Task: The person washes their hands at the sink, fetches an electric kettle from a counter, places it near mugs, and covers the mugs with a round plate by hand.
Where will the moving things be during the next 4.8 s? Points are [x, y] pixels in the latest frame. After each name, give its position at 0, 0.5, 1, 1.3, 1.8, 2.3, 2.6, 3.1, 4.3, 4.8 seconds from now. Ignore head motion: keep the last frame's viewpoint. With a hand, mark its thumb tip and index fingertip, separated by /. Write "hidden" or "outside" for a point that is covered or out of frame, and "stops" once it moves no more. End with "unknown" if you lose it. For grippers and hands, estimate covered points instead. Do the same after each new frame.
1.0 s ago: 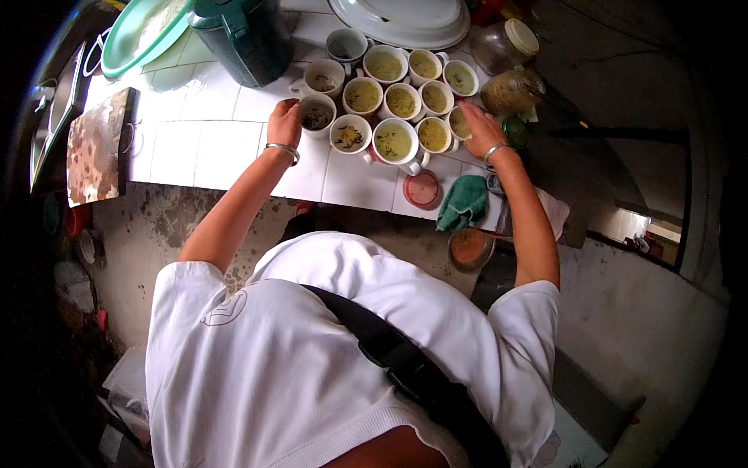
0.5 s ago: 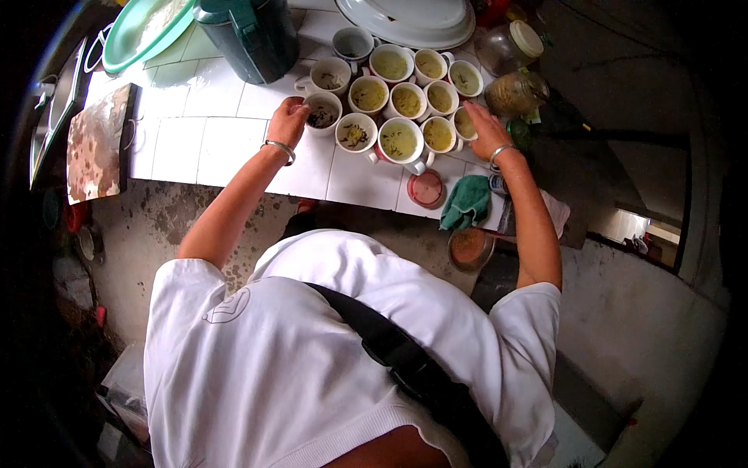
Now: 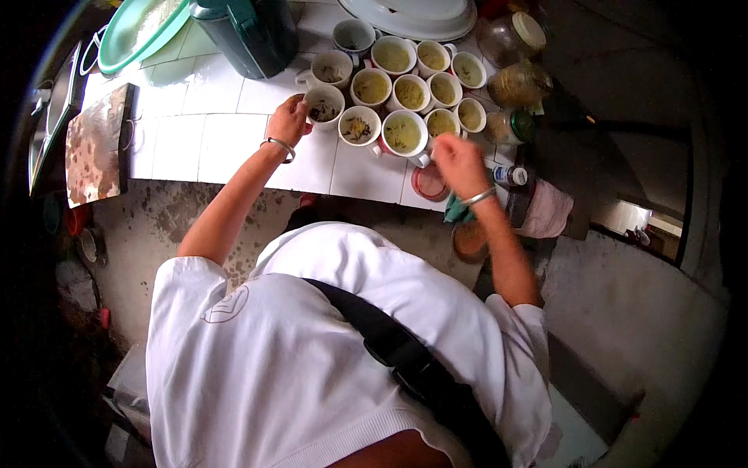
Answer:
large round white enamel plate: [408, 11] [408, 11] [408, 11] [408, 11] [408, 11] outside outside outside [400, 107] [401, 98]
left hand: [305, 101]/[306, 100] [333, 146]/[336, 140] [306, 134]/[301, 123] [311, 122]/[305, 109] [300, 127]/[289, 111] [259, 154]/[256, 142] [264, 154]/[262, 145] [269, 148]/[269, 139] [324, 134]/[327, 145] [329, 126]/[330, 138]
right hand: [437, 146]/[438, 146] [380, 180]/[386, 160] [391, 151]/[397, 135] [373, 97]/[385, 74] [441, 23]/[451, 19] [464, 27]/[463, 31] [473, 17]/[469, 16] [492, 2]/[486, 2] [479, 156]/[473, 150] [478, 145]/[471, 139]

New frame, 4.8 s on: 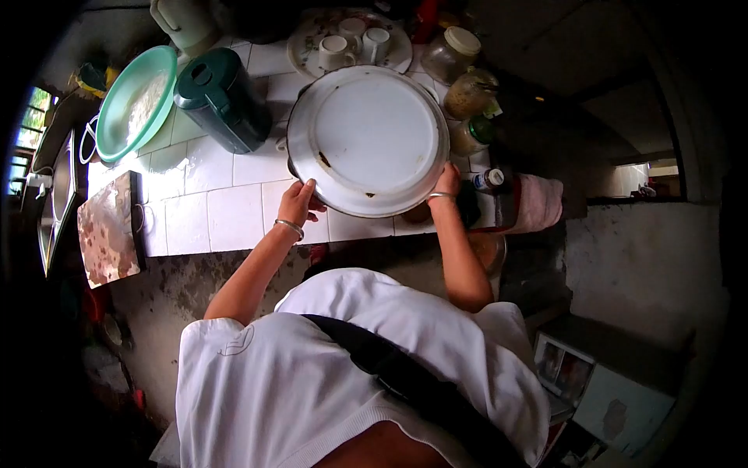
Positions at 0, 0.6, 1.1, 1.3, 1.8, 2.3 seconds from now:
left hand: [312, 180]/[316, 190] [312, 181]/[321, 187] [309, 182]/[318, 187] [306, 187]/[315, 193] [236, 288]/[241, 286] [198, 342]/[201, 343]
right hand: [447, 160]/[440, 157] [449, 157]/[449, 153] [445, 159]/[445, 156] [447, 160]/[446, 158] [450, 187]/[456, 175] [271, 260]/[274, 248]

